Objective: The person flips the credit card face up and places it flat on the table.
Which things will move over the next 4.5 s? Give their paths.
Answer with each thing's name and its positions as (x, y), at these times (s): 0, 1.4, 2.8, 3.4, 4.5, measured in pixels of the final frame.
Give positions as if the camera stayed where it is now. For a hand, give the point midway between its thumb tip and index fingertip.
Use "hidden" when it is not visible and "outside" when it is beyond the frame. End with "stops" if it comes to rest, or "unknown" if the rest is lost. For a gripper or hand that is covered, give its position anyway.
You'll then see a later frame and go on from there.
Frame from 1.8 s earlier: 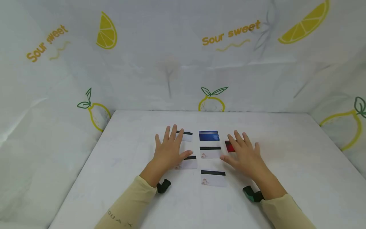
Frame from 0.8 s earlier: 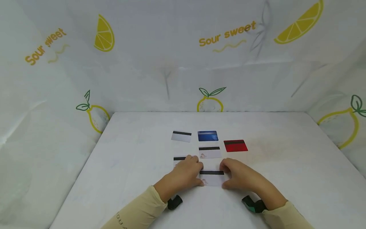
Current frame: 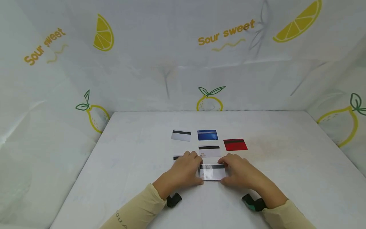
pale pink patterned card: (213, 172) (213, 163) (213, 175) (212, 174) hidden
pale pink patterned card: (176, 159) (176, 159) (176, 159) (183, 163) (182, 162)
left hand: (206, 174) (214, 167) (207, 174) (181, 162) (180, 163)
right hand: (224, 175) (217, 162) (224, 179) (222, 178) (194, 162)

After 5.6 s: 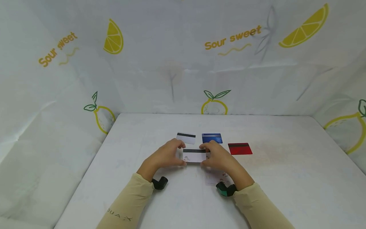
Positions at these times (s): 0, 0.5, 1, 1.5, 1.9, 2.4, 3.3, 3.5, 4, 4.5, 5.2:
pale pink patterned card: (194, 155) (197, 156) (197, 156) (193, 154) (193, 152) (190, 151) (189, 164) (188, 166) (188, 167) (189, 167) (192, 170)
left hand: (189, 157) (193, 157) (196, 157) (197, 159) (197, 160) (187, 155) (186, 167) (185, 168) (186, 169) (186, 169) (200, 153)
right hand: (204, 157) (199, 157) (197, 156) (195, 152) (196, 151) (199, 150) (198, 168) (198, 169) (198, 169) (213, 156) (227, 154)

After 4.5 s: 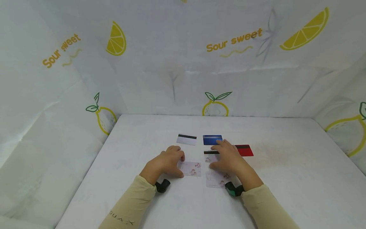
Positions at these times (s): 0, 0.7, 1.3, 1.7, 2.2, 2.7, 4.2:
pale pink patterned card: (213, 156) (213, 156) (216, 157) (216, 157) (216, 156) (218, 152) (217, 150)
left hand: (187, 170) (201, 154) (211, 156) (211, 157) (211, 158) (213, 153) (216, 155)
right hand: (215, 158) (228, 156) (228, 157) (227, 158) (228, 158) (226, 155) (222, 149)

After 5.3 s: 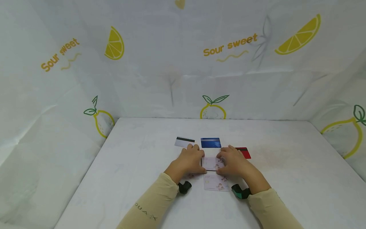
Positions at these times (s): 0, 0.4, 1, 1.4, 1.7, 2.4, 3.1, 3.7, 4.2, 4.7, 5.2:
red VIP card: (243, 152) (243, 152) (239, 153) (240, 158) (241, 160) (242, 160) (244, 155) (244, 152) (240, 150) (241, 148) (240, 152)
left hand: (209, 166) (209, 166) (214, 163) (234, 156) (238, 160) (238, 160) (240, 157) (241, 155) (244, 160) (240, 156) (238, 155)
right hand: (221, 167) (225, 166) (248, 153) (249, 158) (249, 159) (250, 162) (248, 158) (243, 153) (245, 147) (249, 145) (249, 152)

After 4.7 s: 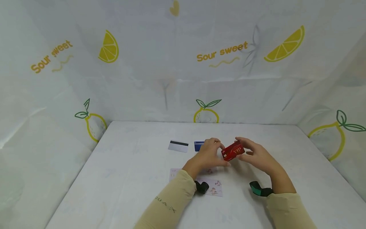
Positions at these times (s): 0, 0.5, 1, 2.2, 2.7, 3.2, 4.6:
red VIP card: (233, 151) (232, 154) (230, 165) (228, 168) stops
blue VIP card: (200, 146) (200, 146) (200, 146) (206, 152) (205, 151) (205, 151) (211, 143)
left hand: (232, 159) (230, 158) (229, 169) (203, 152) (203, 152) (203, 152) (210, 145)
right hand: (240, 147) (241, 155) (239, 168) (229, 157) (217, 152) (217, 151) (211, 144)

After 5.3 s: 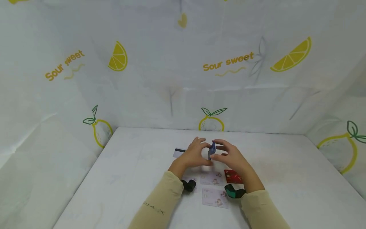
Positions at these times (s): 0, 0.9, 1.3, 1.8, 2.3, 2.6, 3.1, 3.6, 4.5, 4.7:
blue VIP card: (212, 150) (213, 155) (210, 162) (211, 163) (211, 163) (210, 163) (218, 162) (218, 162) hidden hidden
white card with black stripe: (179, 153) (179, 153) (179, 153) (179, 153) (183, 155) (183, 161) (183, 164) (183, 164) (184, 160) (186, 157)
left hand: (217, 157) (210, 157) (208, 163) (205, 159) (184, 152) (183, 160) (182, 164) (182, 163) (182, 161) (185, 158)
right hand: (216, 148) (220, 157) (219, 164) (219, 164) (219, 164) (217, 162) (196, 164) (195, 166) (195, 162) (196, 159)

